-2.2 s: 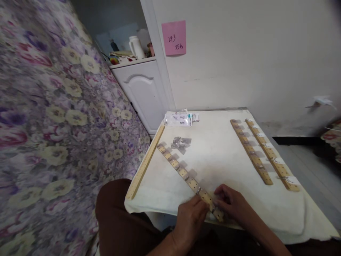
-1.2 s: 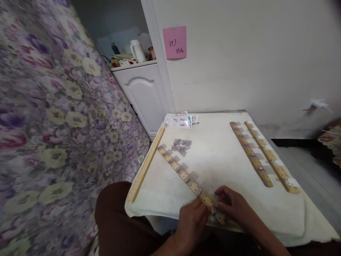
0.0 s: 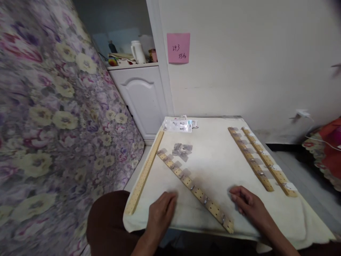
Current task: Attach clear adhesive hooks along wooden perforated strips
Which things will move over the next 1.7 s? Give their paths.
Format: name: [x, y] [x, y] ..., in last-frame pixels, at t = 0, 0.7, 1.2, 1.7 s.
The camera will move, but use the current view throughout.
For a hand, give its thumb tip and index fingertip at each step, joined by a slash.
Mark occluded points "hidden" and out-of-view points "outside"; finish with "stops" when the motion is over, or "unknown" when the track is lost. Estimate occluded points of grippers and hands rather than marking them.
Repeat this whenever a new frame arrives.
wooden perforated strip with a row of clear hooks: [194, 189] [194, 189] [190, 183] [189, 182]
left hand: [175, 200]/[178, 197] [168, 199]/[171, 200] [167, 200]/[170, 203] [166, 200]/[170, 203]
right hand: [231, 194]/[231, 196] [198, 180]/[196, 181] [185, 182]/[183, 175] [186, 183]/[185, 176]

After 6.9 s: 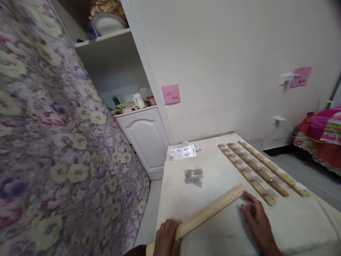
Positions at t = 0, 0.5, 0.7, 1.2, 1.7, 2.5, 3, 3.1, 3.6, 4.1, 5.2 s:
light wooden perforated strip: [201, 217] [209, 212] [210, 211] [211, 213] [212, 211] [211, 211] [214, 211] [214, 211] [220, 201] [212, 200] [193, 202]
clear adhesive hook: hidden hidden hidden hidden hidden [197, 182] [199, 179] [198, 180] [197, 181] [175, 192] [169, 198]
left hand: [181, 235]/[184, 228] [180, 226]/[185, 209] [169, 227]/[174, 211] [166, 226]/[167, 217] [166, 223]/[168, 213] [163, 194]/[164, 194] [172, 225]/[175, 209] [170, 227]/[176, 215] [174, 205]/[179, 198] [166, 191]/[171, 190] [161, 203]/[162, 199]
right hand: [244, 204]/[245, 194] [244, 212]/[242, 207] [240, 214]/[236, 204] [240, 214]/[233, 204] [241, 211]/[234, 203] [201, 185]/[202, 186] [204, 185]/[205, 187] [203, 184]/[205, 187] [203, 186]/[203, 188] [184, 193]/[181, 195] [171, 192]/[168, 193]

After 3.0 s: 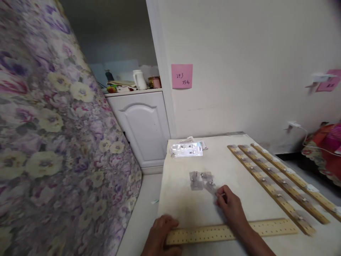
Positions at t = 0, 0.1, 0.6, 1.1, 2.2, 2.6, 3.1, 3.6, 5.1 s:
light wooden perforated strip: [230, 232] [230, 232] [238, 219] [234, 221] [206, 219] stops
clear adhesive hook: [211, 187] [210, 188] [209, 189] [183, 204] [172, 210] stops
left hand: [175, 249]/[179, 226] [171, 252]/[180, 234] [177, 219]/[183, 209] [170, 202]/[175, 198] [161, 217]/[162, 210] [165, 219]/[168, 213] [166, 219]/[169, 212] [166, 218]/[169, 214] [165, 219]/[170, 215]
right hand: [218, 195]/[219, 199] [218, 195]/[219, 199] [217, 197]/[217, 199] [195, 208]/[191, 210] [174, 201]/[170, 201] [175, 202]/[169, 202] [174, 201]/[169, 201] [173, 204]/[169, 201] [173, 209]/[169, 198]

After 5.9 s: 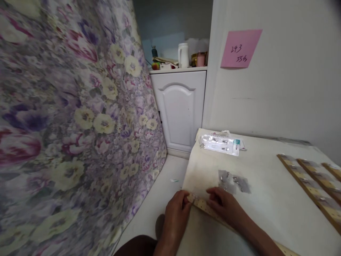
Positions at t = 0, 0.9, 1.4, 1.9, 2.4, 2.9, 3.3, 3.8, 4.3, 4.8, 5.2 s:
light wooden perforated strip: [240, 229] [247, 231] [245, 230] [240, 221] stops
clear adhesive hook: [193, 197] [206, 174] stops
clear adhesive hook: hidden [244, 184] [244, 184] [242, 182] [233, 192] [217, 189] stops
left hand: [188, 203]/[192, 200] [190, 198]/[189, 184] [195, 198]/[196, 193] [202, 202]/[206, 199] [214, 201]/[218, 202] [210, 199]/[211, 190] [211, 197]/[212, 195] [211, 196]/[212, 195] [211, 193]/[212, 195] stops
right hand: [211, 202]/[207, 195] [247, 235]/[245, 232] [249, 220]/[248, 217] [249, 186]/[247, 185] [237, 188]/[237, 192] [222, 186]/[219, 183] stops

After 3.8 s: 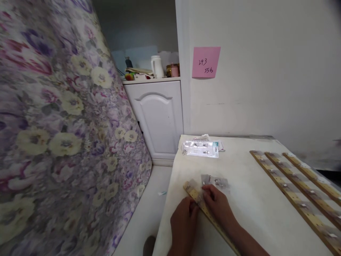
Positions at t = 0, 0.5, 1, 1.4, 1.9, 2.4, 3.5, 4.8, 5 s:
left hand: [194, 208]/[196, 207] [194, 205]/[196, 206] [194, 204]/[196, 205] [193, 204]/[196, 205] [193, 210]/[197, 204] [191, 217]/[195, 203] [191, 215]/[197, 201] [191, 218]/[196, 201] [190, 217]/[195, 201]
right hand: [206, 193]/[202, 190] [206, 193]/[202, 190] [206, 193]/[202, 189] [206, 193]/[203, 190] [207, 193]/[203, 190] [206, 193]/[203, 190] [203, 197]/[204, 191] [221, 193]/[215, 181] [212, 190]/[200, 181]

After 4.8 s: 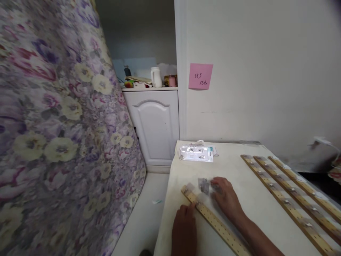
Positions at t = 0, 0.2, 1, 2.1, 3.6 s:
clear adhesive hook: [216, 189] [220, 190] [238, 192] [212, 201] [203, 195]
clear adhesive hook: hidden hidden [240, 200] [254, 221] [254, 221]
left hand: [190, 220]/[194, 204] [189, 220]/[194, 204] [191, 220]/[194, 203] [191, 214]/[193, 205] [190, 212]/[194, 205]
right hand: [217, 194]/[211, 183] [209, 193]/[198, 185] [248, 199]/[240, 189] [214, 205]/[209, 199] [202, 197]/[201, 195]

